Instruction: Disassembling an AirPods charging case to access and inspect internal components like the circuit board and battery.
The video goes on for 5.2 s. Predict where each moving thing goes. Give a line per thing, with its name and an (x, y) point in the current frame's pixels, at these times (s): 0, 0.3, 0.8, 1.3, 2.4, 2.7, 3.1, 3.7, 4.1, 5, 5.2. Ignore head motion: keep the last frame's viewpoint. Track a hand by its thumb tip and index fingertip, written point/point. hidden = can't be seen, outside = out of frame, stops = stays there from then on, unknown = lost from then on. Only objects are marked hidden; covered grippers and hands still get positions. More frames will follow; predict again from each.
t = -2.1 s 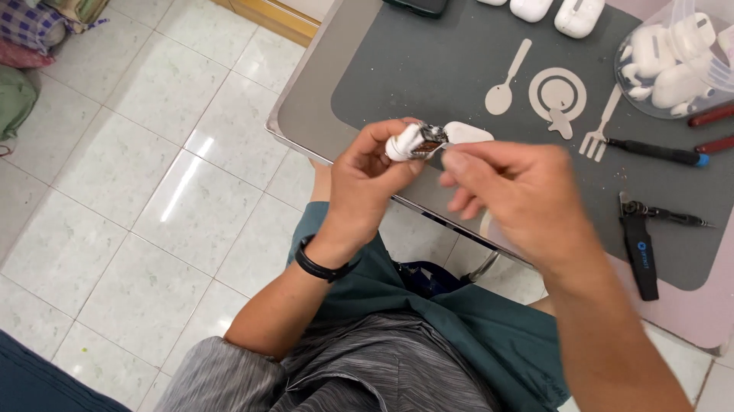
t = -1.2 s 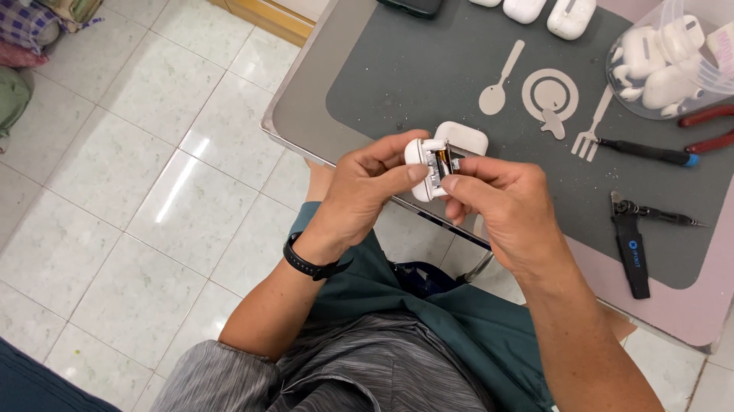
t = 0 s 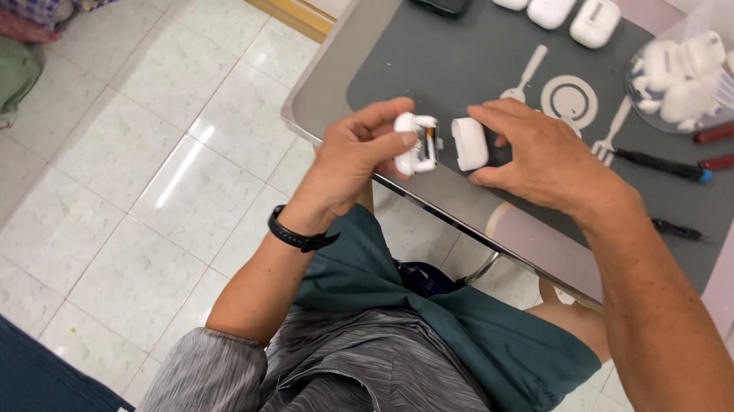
white earbud charging case with lid and battery: (415, 144) (415, 147) (430, 143) (440, 160) (457, 158) (481, 179) (500, 172) (514, 162) (523, 153) (506, 153) (505, 156)
white case outer shell: (469, 144) (461, 147) (461, 151) (461, 161) (466, 167) hidden hidden hidden hidden hidden hidden
left hand: (414, 138)/(415, 104) (415, 142)/(419, 113) (430, 139)/(429, 109) (442, 159)/(445, 129) (446, 173)/(450, 129) (464, 192)/(492, 151) (520, 185)/(542, 141) (511, 152)/(518, 131) (518, 176)/(528, 123) (507, 168)/(515, 125) (508, 173)/(518, 128)
right hand: (474, 181)/(465, 117) (464, 181)/(461, 140) (453, 193)/(468, 137) (455, 197)/(463, 139) (440, 183)/(478, 152) (487, 168)/(467, 156) (518, 141)/(483, 154) (528, 132)/(504, 143) (555, 116)/(519, 164) (538, 128)/(500, 140) (537, 132)/(503, 140)

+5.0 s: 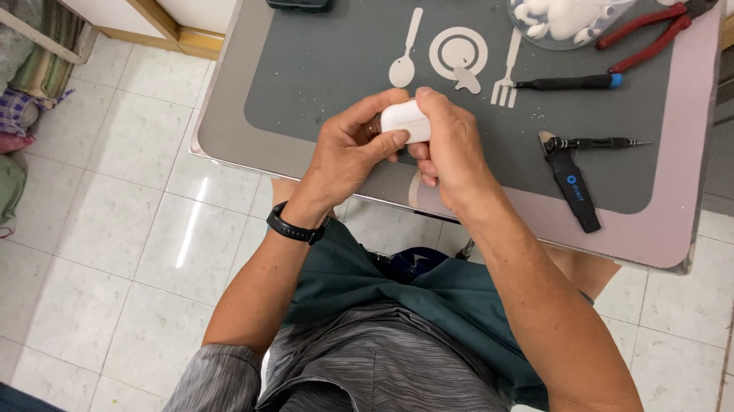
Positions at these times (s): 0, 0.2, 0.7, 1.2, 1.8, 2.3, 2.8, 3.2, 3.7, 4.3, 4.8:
white earbud charging case with lid and battery: (405, 121) (405, 125) (403, 127) (420, 125) (422, 136) (430, 133) (422, 147) (425, 149) (416, 169) (412, 345) (399, 338)
left hand: (407, 135)/(401, 92) (410, 140)/(403, 95) (423, 152)/(393, 78) (437, 152)/(426, 90) (438, 162)/(438, 104) (433, 162)/(436, 103) (408, 125)/(419, 141) (415, 136)/(422, 128) (394, 139)/(408, 159) outside (384, 367)/(386, 351)
right hand: (422, 88)/(401, 110) (422, 92)/(403, 109) (425, 91)/(402, 126) (453, 119)/(408, 142) (461, 124)/(399, 141) (432, 157)/(423, 114) (419, 171)/(427, 159) (417, 168)/(426, 159) (406, 197)/(418, 179) (396, 355)/(415, 324) (387, 371)/(394, 357)

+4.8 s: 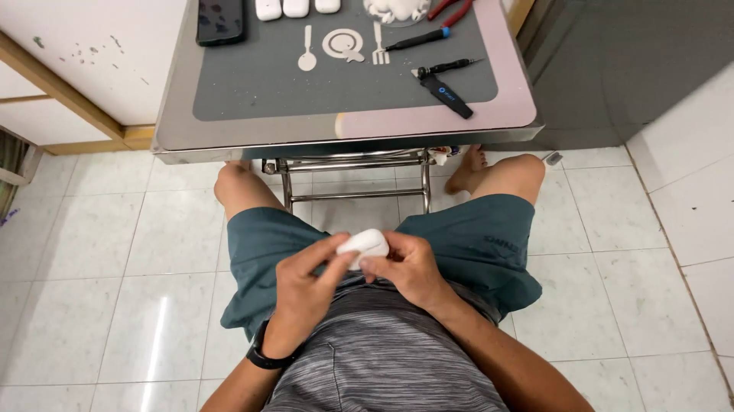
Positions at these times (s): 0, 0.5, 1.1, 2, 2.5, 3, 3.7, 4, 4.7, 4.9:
white earbud charging case with lid and battery: (364, 247) (385, 239) (375, 191) (366, 52) (391, 8) outside stops
white earbud charging case with green circuit board: (328, 5) (328, 5) (328, 5) (328, 5) (328, 5) (328, 1) (331, 91) (332, 100) (299, 89) (293, 87)
left hand: (350, 249)/(346, 233) (376, 228)/(380, 220) (357, 178)/(358, 161) (347, 14)/outside outside (320, 13)/outside (331, 77)/(328, 70) (325, 70)/(300, 93) (294, 77)/(296, 75) (289, 69)/(280, 68)
right hand: (358, 265)/(360, 252) (385, 257)/(386, 249) (373, 188)/(370, 189) (359, 86)/(353, 85) (360, 96)/(353, 95) (360, 96)/(351, 98) (326, 116)/(332, 110) (334, 126)/(340, 113) (350, 108)/(354, 88) (439, 79)/(444, 64)

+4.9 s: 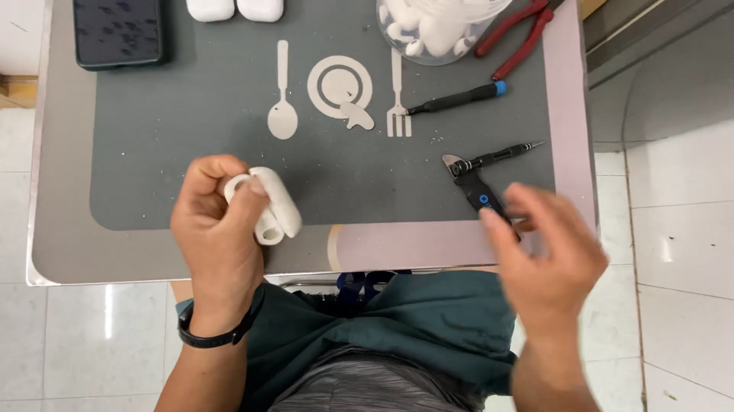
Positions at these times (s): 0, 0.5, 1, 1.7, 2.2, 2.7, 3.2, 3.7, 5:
white earbud charging case with green circuit board: (265, 206) (254, 202) (243, 211) (259, 213) (270, 218) (270, 222) (273, 223) (302, 212) (283, 178)
black-handled pry knife: (478, 193) (432, 186) (373, 209) (330, 239) (329, 241) (308, 257) (307, 254) (323, 249) (306, 187)
left hand: (257, 176)/(243, 177) (195, 175)/(235, 166) (185, 176)/(242, 167) (226, 189)/(259, 175) (228, 192)/(267, 190) (213, 188)/(271, 198) (217, 186)/(273, 187) (256, 182)/(293, 185) (278, 156)/(267, 155)
right hand: (487, 207)/(501, 194) (449, 195)/(435, 174) (362, 241)/(375, 168) (333, 246)/(334, 237) (331, 252)/(334, 251) (311, 266)/(344, 293) (311, 258)/(325, 296) (323, 251)/(337, 278) (317, 215)/(328, 218)

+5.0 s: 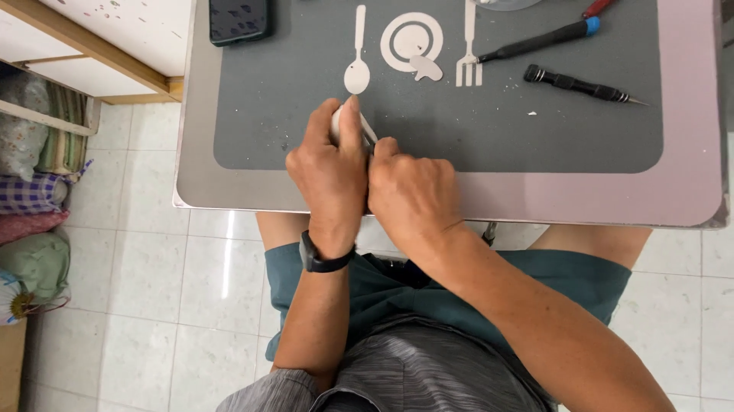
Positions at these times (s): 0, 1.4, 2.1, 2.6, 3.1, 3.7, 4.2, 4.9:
white earbud charging case with green circuit board: (350, 126) (328, 152) (316, 152) (318, 155) (332, 148) (337, 146) (334, 134) (354, 127)
black-handled pry knife: (370, 136) (463, 150) stops
small flat metal pry tool: (425, 69) (421, 70) (345, 137) (326, 146) (335, 138) (347, 154) (354, 133) (377, 128)
left hand: (346, 104)/(338, 106) (287, 115)/(319, 119) (275, 114)/(314, 123) (279, 119)/(318, 128) (307, 124)/(326, 121) (337, 124)/(348, 130) (335, 117)/(334, 141) (292, 101)/(287, 93)
right hand: (380, 166)/(391, 171) (426, 72)/(431, 51) (348, 135)/(362, 168) (328, 158)/(347, 197) (338, 151)/(341, 187) (347, 156)/(360, 190) (359, 144)/(376, 168) (381, 141)/(390, 175)

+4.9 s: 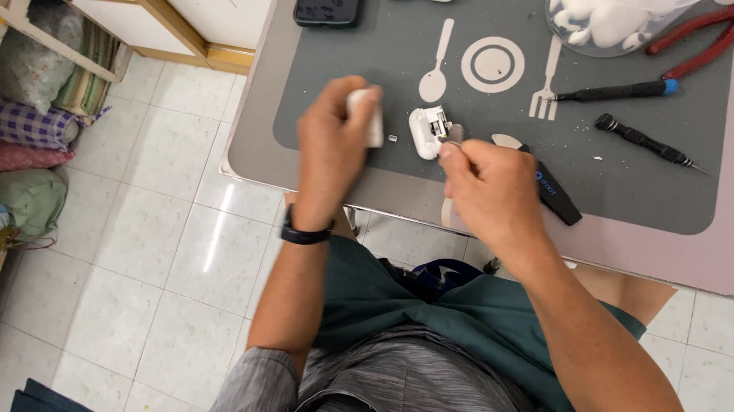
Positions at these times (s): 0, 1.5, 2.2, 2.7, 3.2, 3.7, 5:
white earbud charging case with green circuit board: (429, 132) (432, 128) (424, 134) (438, 149) (437, 147) (437, 145) (449, 157)
white case outer shell: (368, 117) (333, 107) stops
black-handled pry knife: (546, 185) (546, 185) (526, 164) (533, 174) stops
small flat metal pry tool: (453, 137) (535, 133) (535, 133) (535, 133) (535, 133) (535, 133) hidden
black precision screwdriver: (648, 142) (648, 142) (648, 142) (617, 147) (611, 168) (571, 178) (593, 119)
left hand: (374, 93)/(365, 84) (437, 154)/(444, 116) (415, 145)/(421, 122) (429, 161)/(434, 143) (428, 156)/(434, 146) (425, 158)/(434, 146) (448, 171)/(441, 149)
right hand: (452, 151)/(452, 185) (530, 185)/(544, 178) (552, 173)/(545, 171) (622, 157)/(605, 114) (605, 169)/(649, 122) (562, 166)/(600, 125) (621, 121)/(637, 100)

